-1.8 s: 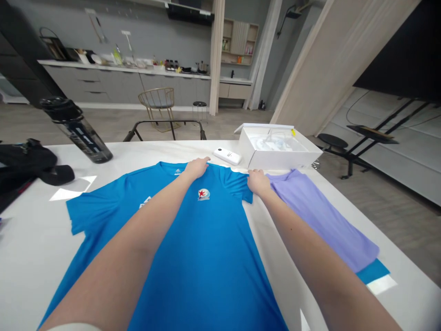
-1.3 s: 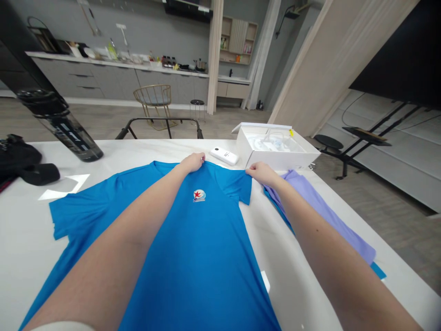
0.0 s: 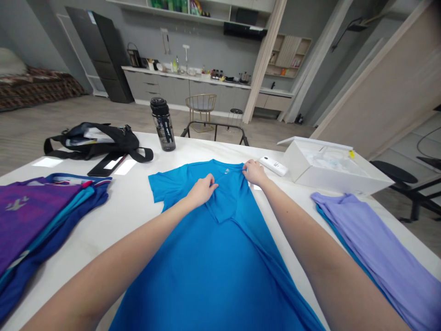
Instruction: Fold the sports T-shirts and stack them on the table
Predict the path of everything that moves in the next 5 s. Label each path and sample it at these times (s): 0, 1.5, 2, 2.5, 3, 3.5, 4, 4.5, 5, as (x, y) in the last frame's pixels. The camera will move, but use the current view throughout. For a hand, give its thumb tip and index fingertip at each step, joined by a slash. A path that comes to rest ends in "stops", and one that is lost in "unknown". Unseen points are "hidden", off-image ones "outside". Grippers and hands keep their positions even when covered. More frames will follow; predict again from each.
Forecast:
bright blue sports T-shirt with chest logos: (207, 239) (203, 245) (198, 255) (199, 271) (195, 260) (195, 271) (194, 295) (194, 292) (197, 285)
left hand: (217, 185)/(215, 185) (244, 250)/(252, 240) (267, 322)/(275, 307) outside outside outside outside outside outside
right hand: (244, 171)/(243, 170) (273, 305)/(276, 291) outside outside outside outside outside outside outside

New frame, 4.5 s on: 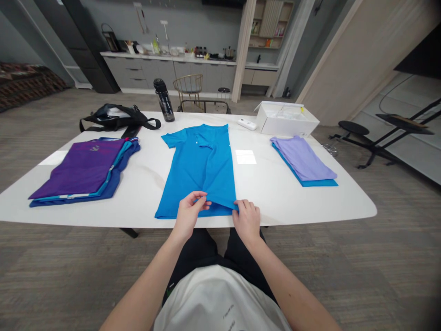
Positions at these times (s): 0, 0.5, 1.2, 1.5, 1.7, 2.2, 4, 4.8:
bright blue sports T-shirt with chest logos: (198, 167) (200, 169) (204, 169) (204, 169) (204, 169) (204, 167) (205, 155) (208, 162)
left hand: (207, 197)/(206, 195) (207, 211)/(210, 209) (212, 169)/(216, 165) (210, 153)/(212, 148) (202, 135)/(201, 131) (197, 130)/(198, 128) (211, 108)/(209, 106) (199, 129)/(200, 129)
right hand: (237, 209)/(234, 205) (244, 211)/(239, 208) (226, 172)/(224, 169) (224, 150)/(222, 148) (223, 141)/(222, 141) (220, 142)/(220, 142) (212, 120)/(211, 121) (218, 135)/(221, 138)

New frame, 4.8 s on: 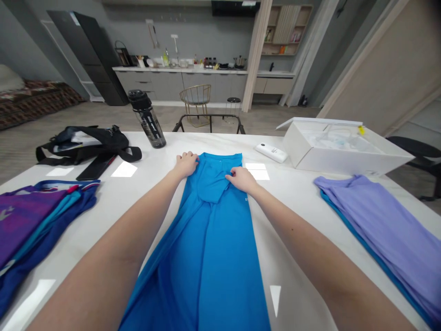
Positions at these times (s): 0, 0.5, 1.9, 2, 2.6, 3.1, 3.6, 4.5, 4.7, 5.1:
bright blue sports T-shirt with chest logos: (207, 230) (216, 227) (215, 301) (211, 299) outside outside outside outside stops
left hand: (197, 162)/(199, 160) (198, 152)/(199, 150) (166, 283)/(167, 270) (163, 285)/(167, 273) outside outside outside outside outside outside
right hand: (226, 175)/(230, 179) (238, 158)/(241, 163) (184, 249)/(192, 252) (180, 246)/(190, 248) (146, 294)/(158, 314) outside outside outside outside outside

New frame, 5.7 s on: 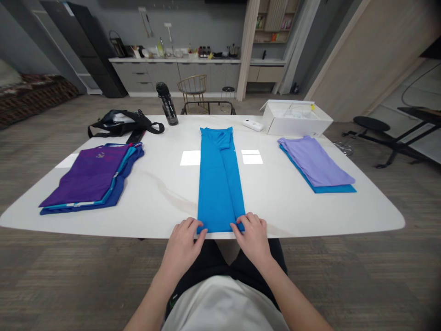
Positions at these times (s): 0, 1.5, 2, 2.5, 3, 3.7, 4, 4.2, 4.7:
bright blue sports T-shirt with chest logos: (220, 177) (220, 175) (220, 175) (220, 175) (220, 168) (219, 151) (219, 152) (218, 150) (219, 147)
left hand: (204, 229)/(204, 228) (218, 217)/(225, 213) (194, 227)/(206, 228) (195, 227)/(206, 230) (200, 199)/(208, 197) (206, 129)/(207, 130) (207, 134)/(206, 135) (207, 128)/(207, 128) (206, 126)/(208, 123)
right hand: (234, 222)/(237, 224) (238, 219)/(230, 217) (252, 221)/(243, 223) (251, 225)/(243, 227) (248, 198)/(242, 199) (230, 129)/(229, 130) (226, 134)/(229, 137) (228, 131)/(231, 134) (230, 127)/(231, 127)

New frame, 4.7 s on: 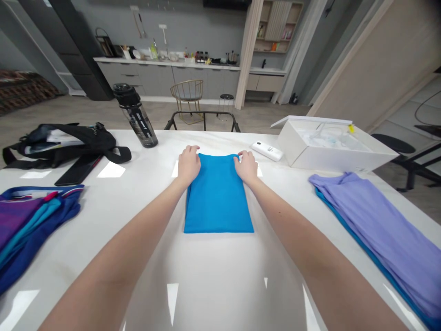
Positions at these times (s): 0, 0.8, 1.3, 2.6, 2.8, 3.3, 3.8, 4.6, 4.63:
left hand: (198, 156)/(201, 149) (217, 164)/(215, 157) (216, 171)/(219, 166) (213, 225)/(211, 205) (210, 230)/(211, 210) (212, 254)/(203, 227) (207, 273)/(200, 243) (210, 274)/(197, 242) (210, 276)/(197, 243)
right hand: (236, 157)/(237, 156) (219, 163)/(220, 157) (221, 169)/(217, 163) (226, 224)/(226, 204) (228, 231)/(231, 209) (234, 254)/(242, 226) (239, 267)/(245, 236) (242, 268)/(246, 240) (242, 269)/(246, 241)

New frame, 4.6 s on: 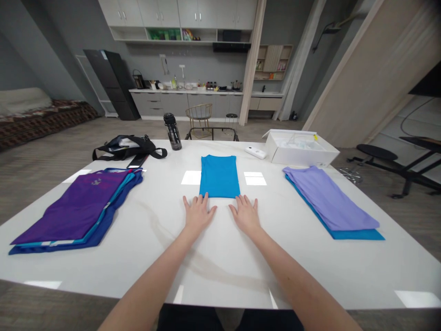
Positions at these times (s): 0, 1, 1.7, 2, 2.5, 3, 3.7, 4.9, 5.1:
bright blue sports T-shirt with chest logos: (220, 176) (219, 187) (223, 221) (224, 221) (223, 224) (229, 216) (373, 238) (328, 196) (325, 199)
left hand: (215, 206)/(208, 193) (203, 214)/(211, 211) (210, 241)/(211, 240) (204, 195)/(198, 187) (207, 192)/(204, 191) (218, 180)/(218, 179) (378, 198)/(377, 191) (301, 167)/(299, 163) (300, 171)/(299, 162)
right hand: (232, 204)/(236, 196) (240, 210)/(236, 210) (248, 242)/(246, 241) (238, 197)/(244, 191) (232, 189)/(235, 188) (253, 186)/(252, 184) outside (334, 165)/(333, 162) (324, 174)/(327, 168)

